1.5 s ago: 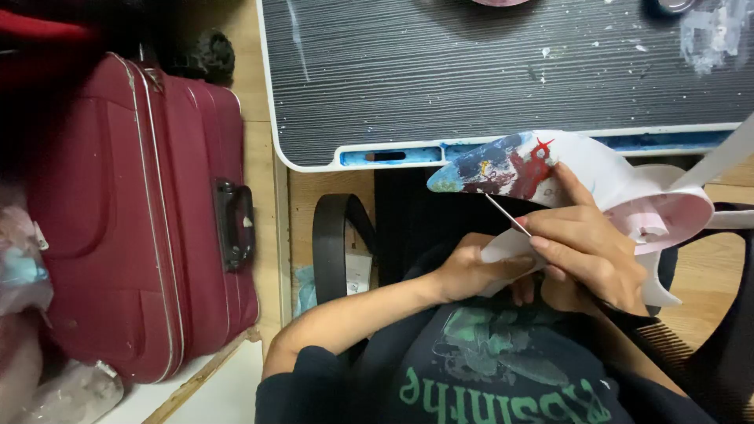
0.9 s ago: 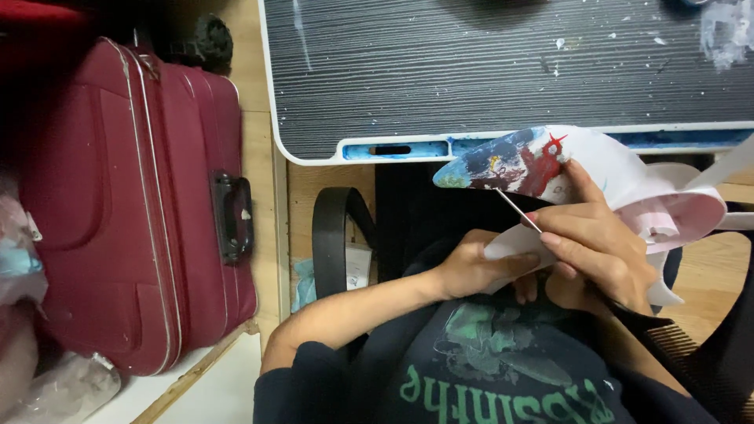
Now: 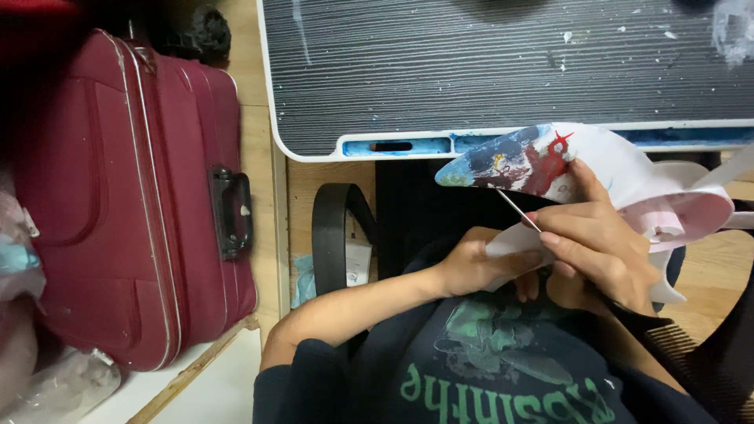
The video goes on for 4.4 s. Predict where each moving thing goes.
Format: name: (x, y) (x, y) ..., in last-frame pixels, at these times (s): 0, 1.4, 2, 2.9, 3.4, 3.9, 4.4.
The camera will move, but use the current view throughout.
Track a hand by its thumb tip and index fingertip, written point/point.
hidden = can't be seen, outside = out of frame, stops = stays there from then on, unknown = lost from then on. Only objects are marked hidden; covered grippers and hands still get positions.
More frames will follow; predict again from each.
black rat-tail comb with metal pin: (620, 309) (621, 311) (649, 307) (642, 303) (643, 303) (650, 300) (643, 300)
right hand: (569, 271)/(544, 242) (573, 273)/(545, 244) (602, 274)/(563, 236) (597, 268)/(562, 237) (602, 268)/(564, 238) (607, 271)/(572, 244) (604, 264)/(561, 238)

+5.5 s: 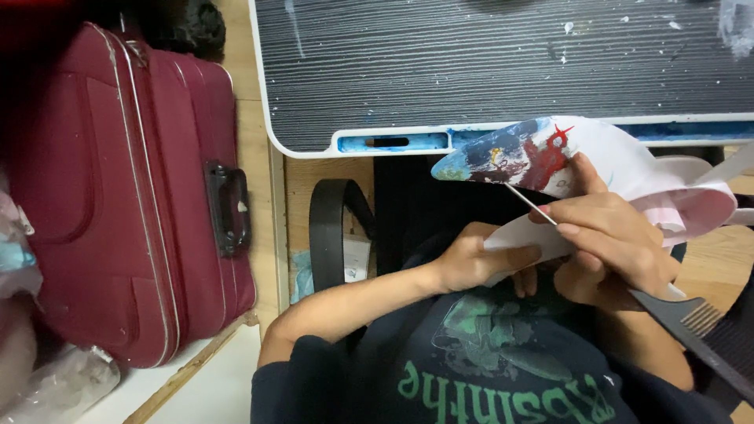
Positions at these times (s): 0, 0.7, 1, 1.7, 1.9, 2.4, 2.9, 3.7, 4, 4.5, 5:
black rat-tail comb with metal pin: (643, 298) (641, 296) (638, 296) (649, 296) (637, 296) (649, 296) (647, 297) (625, 299) (623, 299) (624, 297) (634, 296)
right hand: (598, 261)/(562, 237) (598, 266)/(560, 231) (592, 266)/(561, 227) (604, 260)/(564, 226) (591, 271)/(561, 232) (601, 265)/(566, 234) (600, 266)/(563, 241) (575, 266)/(547, 224) (571, 258)/(550, 215) (576, 260)/(548, 225) (585, 256)/(557, 224)

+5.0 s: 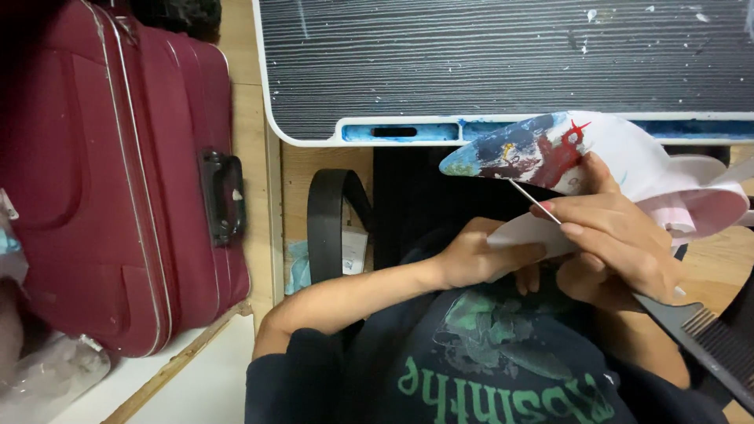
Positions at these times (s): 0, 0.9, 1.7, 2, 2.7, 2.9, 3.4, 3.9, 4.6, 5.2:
black rat-tail comb with metal pin: (646, 302) (642, 300) (633, 301) (633, 299) (633, 300) (633, 300) (630, 303) (628, 303) (638, 302) (631, 302)
left hand: (543, 250)/(536, 278) (542, 249)/(535, 276) (488, 206)/(510, 185) (499, 196)/(493, 200) (523, 205)/(506, 208) (525, 207)/(518, 202) (521, 207)/(517, 208) (517, 211)/(519, 211) (519, 216)/(512, 217) (516, 216)/(521, 230)
right hand: (597, 259)/(567, 224) (595, 263)/(563, 227) (589, 263)/(556, 225) (588, 262)/(559, 226) (588, 261)/(560, 228) (586, 257)/(557, 225) (571, 236)/(550, 194) (568, 253)/(560, 218) (590, 265)/(564, 225) (578, 264)/(559, 224)

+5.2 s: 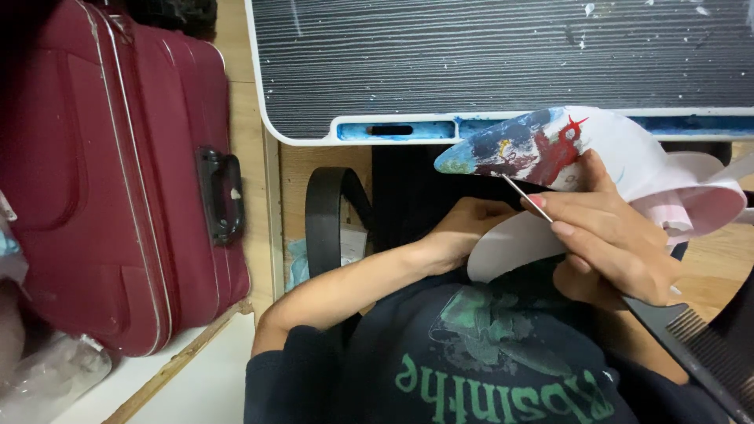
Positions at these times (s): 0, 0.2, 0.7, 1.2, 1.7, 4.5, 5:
left hand: (518, 214)/(522, 228) (525, 234)/(524, 217) (521, 234)/(517, 225) (522, 235)/(529, 219) (521, 234)/(517, 220) (551, 245)/(565, 263) (557, 246)/(565, 267)
right hand: (580, 264)/(560, 223) (587, 266)/(561, 224) (585, 262)/(564, 221) (574, 242)/(565, 200) (572, 250)/(561, 210) unknown

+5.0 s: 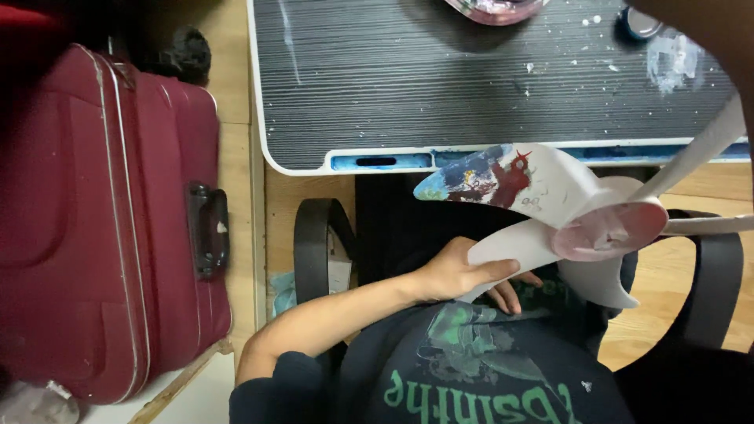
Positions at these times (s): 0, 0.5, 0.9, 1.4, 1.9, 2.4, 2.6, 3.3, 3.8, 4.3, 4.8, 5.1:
black rat-tail comb with metal pin: hidden (695, 177) (601, 277) (588, 281) (587, 284) (596, 283) (582, 289) (592, 285) (591, 285) (577, 289) (564, 287) (569, 286)
left hand: (521, 261)/(531, 281) (515, 267)/(537, 256) (517, 266)/(528, 275) (521, 262)/(522, 288) (522, 260)/(524, 287) (518, 260)/(523, 282) (520, 259)/(520, 288) (520, 260)/(519, 288) (519, 259)/(522, 282) (516, 258)/(533, 274) (519, 259)/(521, 283) (524, 256)/(518, 286)

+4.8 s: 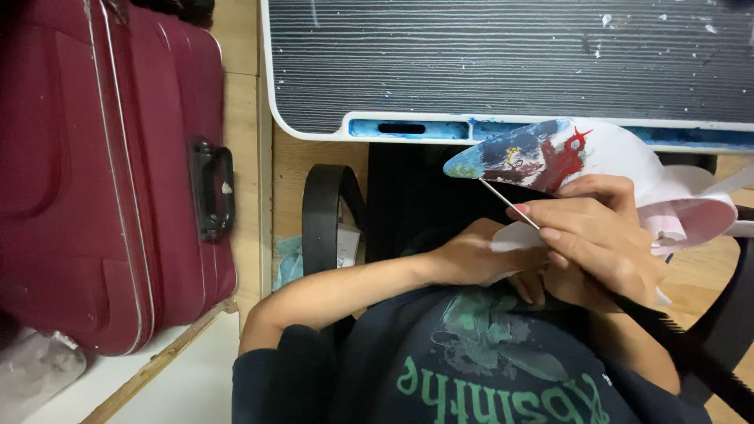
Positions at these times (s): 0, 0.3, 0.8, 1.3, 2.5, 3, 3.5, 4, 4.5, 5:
white plastic fan propeller with pink hub and one painted blade: (659, 199) (659, 200) (658, 200) (658, 201) (657, 200) (644, 213) (640, 221) (641, 222) (642, 220) (651, 222)
black rat-tail comb with metal pin: (616, 299) (624, 299) (624, 294) (627, 292) (612, 297) (620, 353) outside (623, 420) (622, 413) (640, 342)
left hand: (552, 251)/(549, 276) (560, 250)/(547, 280) (549, 251)/(542, 282) (554, 249)/(549, 278) (545, 254)/(551, 273) (538, 259)/(554, 271) (539, 264)/(550, 264) stops
right hand: (563, 253)/(546, 235) (562, 251)/(550, 239) (564, 250)/(542, 228) (569, 261)/(552, 235) (549, 262)/(547, 213) (590, 377)/(542, 389) (520, 408)/(492, 377) (473, 345)/(492, 328) (497, 279)/(537, 304) (583, 338)/(569, 319)

